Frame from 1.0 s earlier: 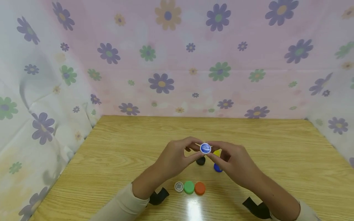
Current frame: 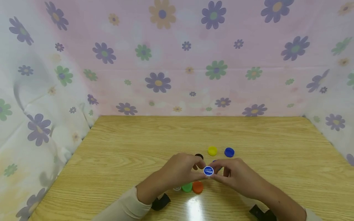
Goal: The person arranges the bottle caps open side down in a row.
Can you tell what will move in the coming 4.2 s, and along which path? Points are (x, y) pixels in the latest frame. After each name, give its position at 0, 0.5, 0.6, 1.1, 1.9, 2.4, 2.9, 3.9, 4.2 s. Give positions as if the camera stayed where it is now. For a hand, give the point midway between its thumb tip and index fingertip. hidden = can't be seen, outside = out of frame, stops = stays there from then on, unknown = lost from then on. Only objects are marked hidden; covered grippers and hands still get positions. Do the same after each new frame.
white bottle cap with blue label: (209, 171) (208, 182) (209, 182) (208, 186) stops
left hand: (210, 176) (209, 186) (209, 187) (208, 190) (209, 191) (204, 169) (199, 159) (199, 163) (201, 160)
right hand: (212, 174) (212, 185) (213, 186) (211, 189) (212, 192) (215, 172) (207, 159) (202, 165) (204, 161)

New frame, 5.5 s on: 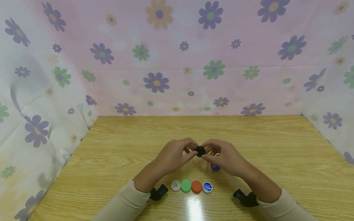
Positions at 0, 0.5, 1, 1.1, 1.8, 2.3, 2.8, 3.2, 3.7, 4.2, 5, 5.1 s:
black bottle cap: (200, 151) (201, 151) (201, 147) (201, 147) (203, 147) (211, 156) (220, 169) (220, 176) (219, 183) (218, 186) stops
left hand: (202, 152) (203, 153) (203, 150) (203, 150) (206, 151) (214, 160) (222, 173) (223, 180) (220, 187) (220, 190) stops
right hand: (205, 153) (204, 151) (204, 148) (204, 148) (207, 148) (214, 159) (221, 170) (222, 178) (222, 186) (221, 188) stops

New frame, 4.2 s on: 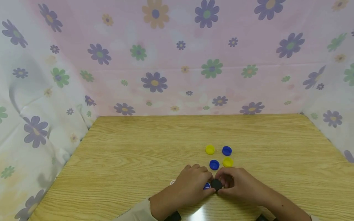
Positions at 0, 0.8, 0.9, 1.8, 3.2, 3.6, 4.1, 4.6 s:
blue bottle cap: (214, 165) (214, 165) (214, 165) (214, 165) (215, 164) (215, 158) (215, 156) (217, 154)
left hand: (218, 189) (216, 190) (216, 190) (214, 166) (216, 167) (216, 158) stops
right hand: (219, 188) (219, 188) (219, 188) (219, 165) (219, 167) (219, 160) (218, 155) (219, 155)

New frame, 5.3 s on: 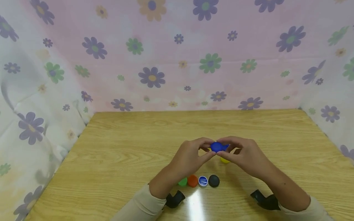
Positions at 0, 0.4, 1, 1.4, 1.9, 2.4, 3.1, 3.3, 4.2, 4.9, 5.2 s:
blue bottle cap: (217, 147) (224, 159) (226, 174) (226, 178) (225, 180) stops
left hand: (220, 150) (227, 161) (229, 177) (229, 181) (228, 183) (228, 184) (228, 166) (229, 163) (226, 165) (227, 156) (226, 154)
right hand: (221, 150) (229, 160) (229, 177) (228, 181) (228, 183) (228, 183) (232, 160) (231, 159) (229, 165) (230, 158) (229, 157)

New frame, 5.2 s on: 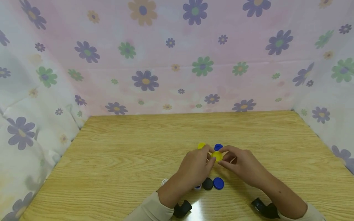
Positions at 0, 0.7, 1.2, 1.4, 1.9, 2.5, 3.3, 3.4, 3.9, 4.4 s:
yellow bottle cap: (217, 157) (218, 157) (219, 156) (220, 155) (222, 153) (229, 170) (229, 180) stops
left hand: (219, 156) (222, 158) (222, 159) (222, 157) (225, 155) (233, 173) (233, 184) stops
right hand: (223, 159) (223, 155) (223, 156) (224, 155) (226, 154) (234, 173) (234, 184) stops

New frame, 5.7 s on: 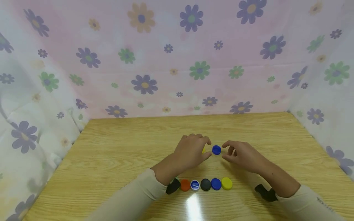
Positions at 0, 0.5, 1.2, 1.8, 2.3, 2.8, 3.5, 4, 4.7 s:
blue bottle cap: (216, 150) (216, 150) (216, 149) (217, 147) (217, 142) (215, 141) (218, 142) (223, 147) (234, 158)
left hand: (215, 151) (216, 147) (217, 151) (219, 149) (221, 144) (218, 144) (220, 146) (226, 150) (239, 161)
right hand: (225, 154) (222, 151) (221, 153) (221, 150) (222, 145) (220, 140) (222, 144) (229, 150) (240, 159)

